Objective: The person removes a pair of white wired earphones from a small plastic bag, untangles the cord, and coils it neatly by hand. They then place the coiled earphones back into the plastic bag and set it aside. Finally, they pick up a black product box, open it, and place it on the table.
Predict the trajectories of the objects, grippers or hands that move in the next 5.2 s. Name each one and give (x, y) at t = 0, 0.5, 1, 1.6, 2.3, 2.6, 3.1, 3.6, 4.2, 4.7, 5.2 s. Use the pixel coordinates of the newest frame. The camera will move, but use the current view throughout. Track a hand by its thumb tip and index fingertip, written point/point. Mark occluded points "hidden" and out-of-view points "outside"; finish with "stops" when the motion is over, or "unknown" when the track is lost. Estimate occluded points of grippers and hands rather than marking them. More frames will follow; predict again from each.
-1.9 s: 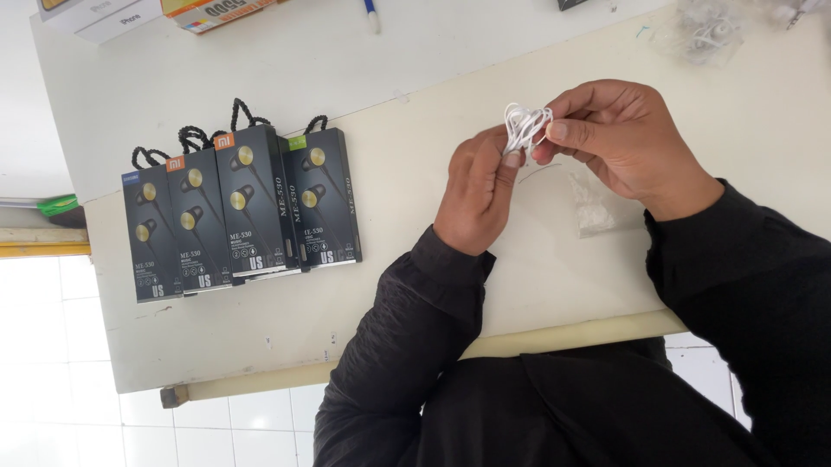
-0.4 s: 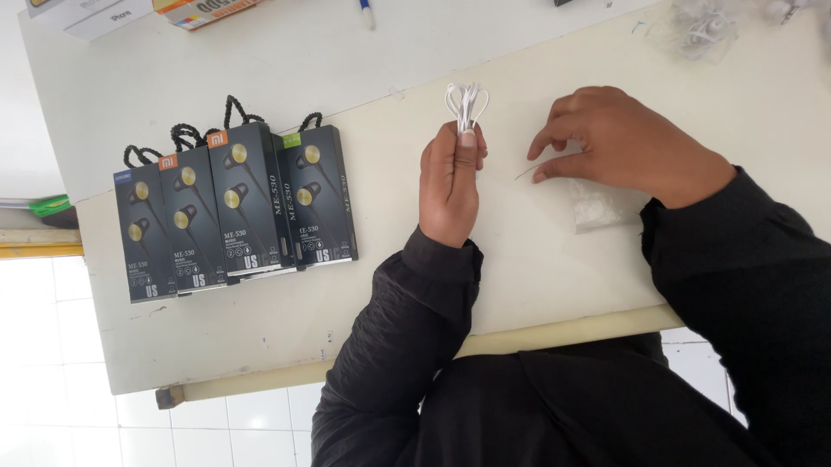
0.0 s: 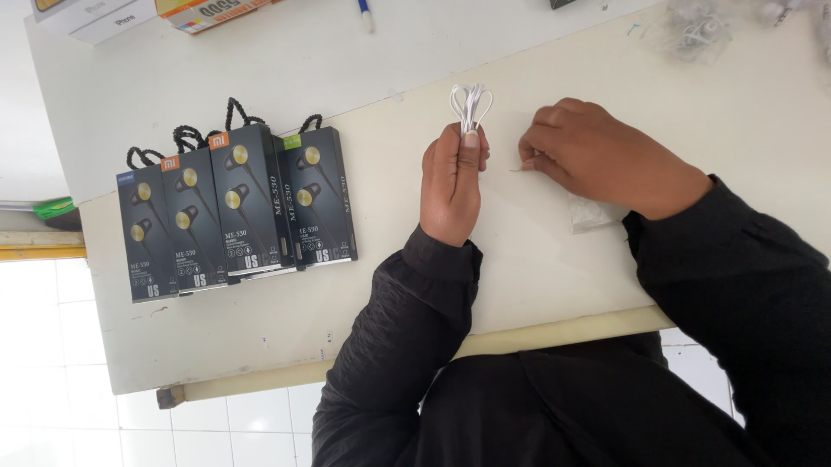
white wired earphones: (470, 114) (472, 114) (478, 115) (534, 139) (532, 141) (535, 152) (539, 153) (514, 128) (527, 127) (527, 153) (532, 150)
thin twist tie: (522, 169) (519, 171) (547, 92) hidden hidden hidden hidden hidden hidden hidden hidden
left hand: (468, 134)/(481, 161) (470, 133)/(483, 156) (474, 136)/(488, 158) (516, 162)/(519, 180) (516, 163)/(526, 184) (522, 173)/(529, 201) (521, 174)/(529, 196) (500, 154)/(511, 169) (511, 154)/(517, 166) (495, 145)/(529, 182) (514, 164)/(528, 181)
right hand: (531, 161)/(533, 166) (526, 169)/(537, 108) (556, 95)/(545, 107) (536, 145)/(518, 139) (544, 157)/(528, 149) (552, 155)/(530, 161) (534, 173)/(526, 161) (512, 143)/(506, 147) (513, 143)/(521, 146) (520, 157)/(520, 156) (525, 160)/(519, 154)

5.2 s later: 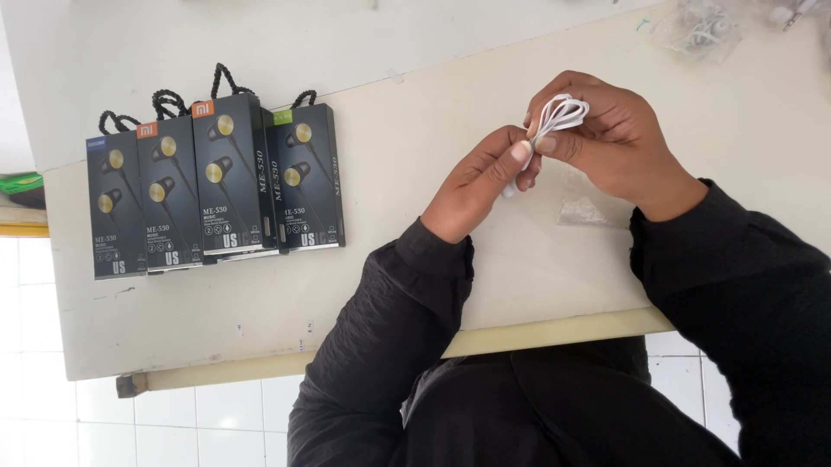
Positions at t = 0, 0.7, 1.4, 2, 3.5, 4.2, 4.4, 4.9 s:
white wired earphones: (541, 132) (534, 126) (615, 51) (627, 48) (511, 86) (517, 108) (540, 41) (516, 78)
small clear plastic bag: (590, 204) (590, 204) (613, 198) (457, 88) (459, 78) (408, 35) (417, 42) (468, 86)
left hand: (522, 147)/(535, 167) (512, 135)/(509, 148) (588, 218)/(593, 180) (430, 111)/(409, 81) (475, 110)/(442, 76) (433, 96)/(402, 62) (443, 98)/(419, 73) (482, 127)/(471, 70)
right hand: (534, 142)/(528, 136) (529, 134)/(536, 130) (612, 39)/(628, 45) (605, 47)/(629, 44) (509, 53)/(518, 21) (520, 116)/(529, 108) (545, 54)/(551, 44) (557, 74)/(532, 71)

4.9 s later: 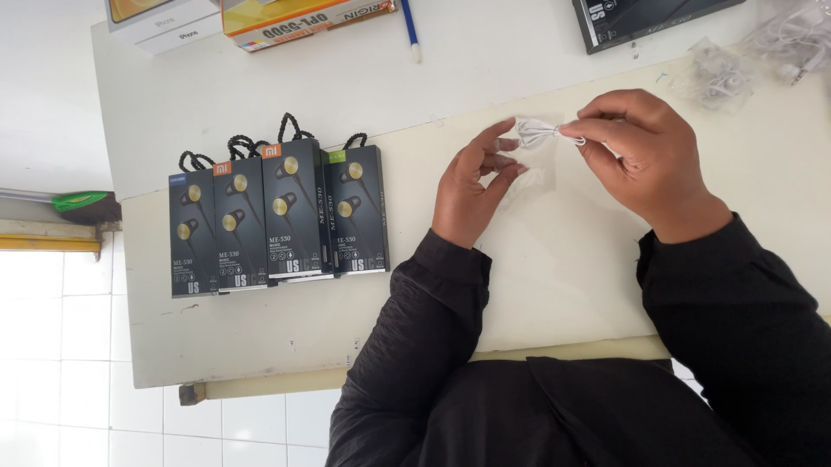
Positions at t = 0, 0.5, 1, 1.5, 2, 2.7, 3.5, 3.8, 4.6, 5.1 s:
white wired earphones: (551, 132) (552, 158) (559, 159) (540, 158) (538, 169) (536, 156) (535, 172) (525, 170) (532, 163) (540, 155)
small clear plastic bag: (527, 163) (531, 167) (542, 180) (553, 167) (543, 172) (536, 156) (535, 165) (525, 154) stops
left hand: (518, 170)/(510, 124) (521, 177)/(525, 132) (533, 190)/(532, 176) (536, 173)/(545, 169) (534, 177)/(545, 169) (538, 179)/(529, 127) (556, 184)/(541, 128) (523, 163)/(495, 109) (494, 148)/(473, 117) (523, 165)/(497, 118)
right hand: (587, 129)/(566, 129) (581, 161)/(557, 153) (580, 157)/(558, 152) (559, 152)/(556, 146) (560, 166)/(551, 160) (563, 155)/(547, 134) (517, 199)/(527, 159) (535, 169)/(548, 131) (547, 146)/(558, 134) (556, 146)/(554, 155)

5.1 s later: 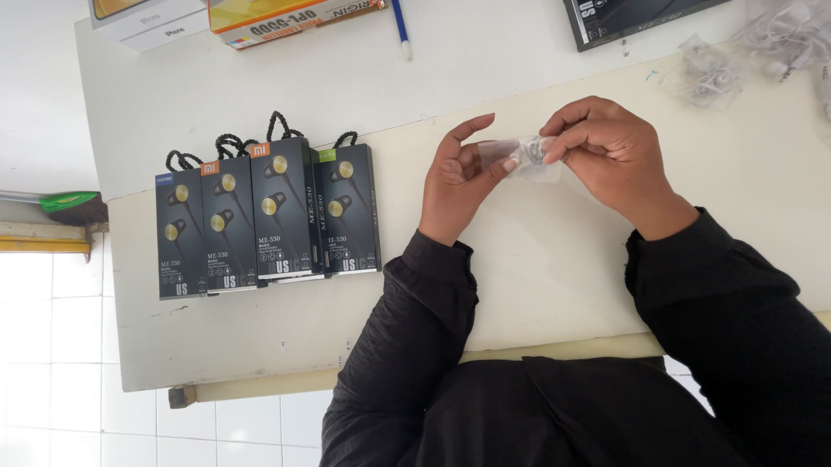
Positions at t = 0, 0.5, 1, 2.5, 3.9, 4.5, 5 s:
white wired earphones: (532, 154) (509, 138) (531, 145) (508, 127) stops
small clear plastic bag: (521, 157) (506, 140) (536, 142) (514, 128) stops
black earphone box with blue label: (641, 13) (641, 13) (641, 13) outside (461, 136) (435, 146) (431, 148)
left hand: (515, 165)/(490, 117) (507, 152)/(481, 131) (519, 156)/(511, 134) (587, 27)/(562, 18) (426, 134)/(473, 109) (394, 141)/(458, 103) (391, 140)/(465, 118)
right hand: (548, 146)/(546, 154) (524, 155)/(527, 127) (540, 132)/(543, 122) outside (510, 158)/(529, 103) (496, 184)/(497, 135) (507, 191)/(493, 139)

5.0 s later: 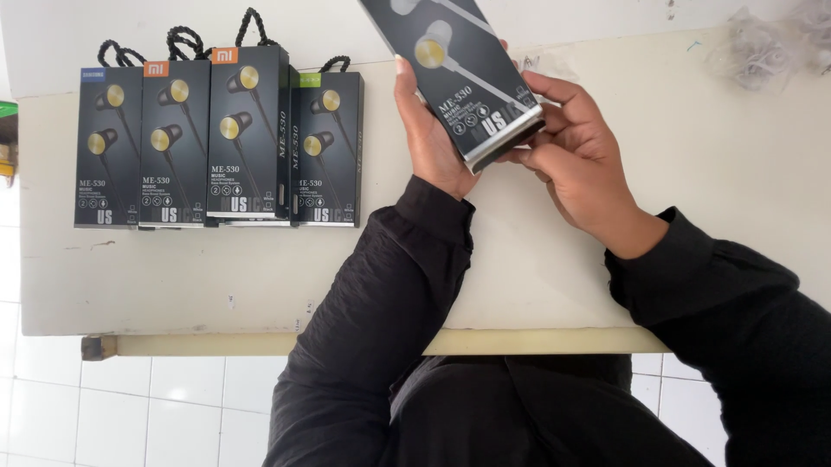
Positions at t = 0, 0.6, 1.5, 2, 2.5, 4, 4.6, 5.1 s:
white wired earphones: (535, 65) (535, 65) (535, 65) (535, 65) hidden (577, 90) (586, 104) (553, 109)
small clear plastic bag: (548, 62) (548, 62) (548, 62) (548, 62) (548, 62) (578, 85) (587, 107) (554, 109)
black earphone box with blue label: (454, 71) (464, 69) (466, 72) (491, 79) (473, 71) (469, 50) (461, 47) (467, 49)
left hand: (400, 60)/(496, 48) (404, 67)/(489, 50) (414, 55)/(488, 40) (429, 54)/(502, 43) (442, 73)/(487, 42) (415, 58)/(481, 27) (425, 51)/(484, 28) (447, 56)/(503, 41)
right hand: (527, 151)/(524, 82) (495, 165)/(527, 87) (535, 140)/(552, 90) (538, 146)/(561, 101) (540, 136)/(533, 140) (565, 112)/(570, 86) (607, 111)/(619, 109) (570, 125)/(552, 127)

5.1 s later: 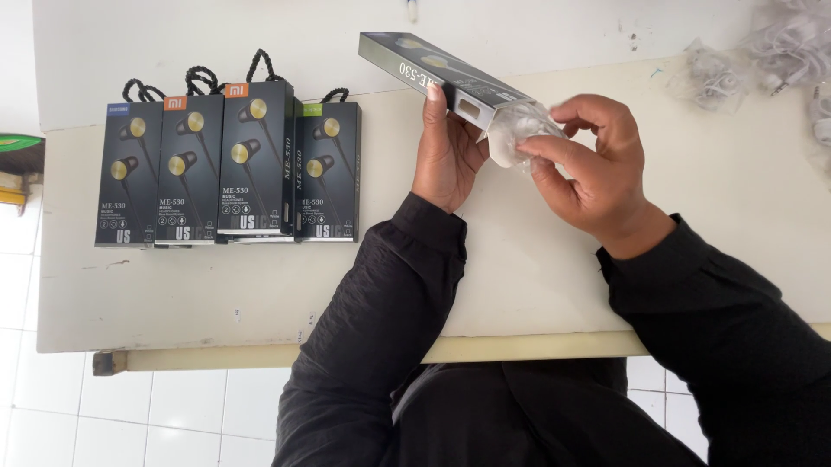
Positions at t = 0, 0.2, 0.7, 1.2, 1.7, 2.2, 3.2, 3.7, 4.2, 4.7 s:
small clear plastic bag: (526, 130) (522, 143) (508, 135) hidden hidden hidden hidden hidden hidden hidden
black earphone box with blue label: (448, 80) (449, 83) (440, 80) (454, 83) (455, 84) (456, 87) (472, 87) (474, 85) (582, 92) (579, 73)
left hand: (431, 86)/(481, 72) (447, 92)/(470, 77) (443, 99)/(441, 79) (456, 99)/(453, 77) (464, 96)/(448, 76) (415, 82)/(482, 77) (442, 86)/(496, 85) (457, 87)/(507, 96) (572, 182)/(515, 72) (524, 129)/(426, 56)
right hand: (541, 142)/(525, 145) (538, 135)/(526, 140) (510, 159)/(513, 123) (488, 186)/(516, 148) (521, 159)/(542, 138) (549, 154)/(527, 124) (521, 160)/(528, 153) (513, 159)/(517, 135) (646, 101)/(637, 31) (689, 39)/(686, 6)

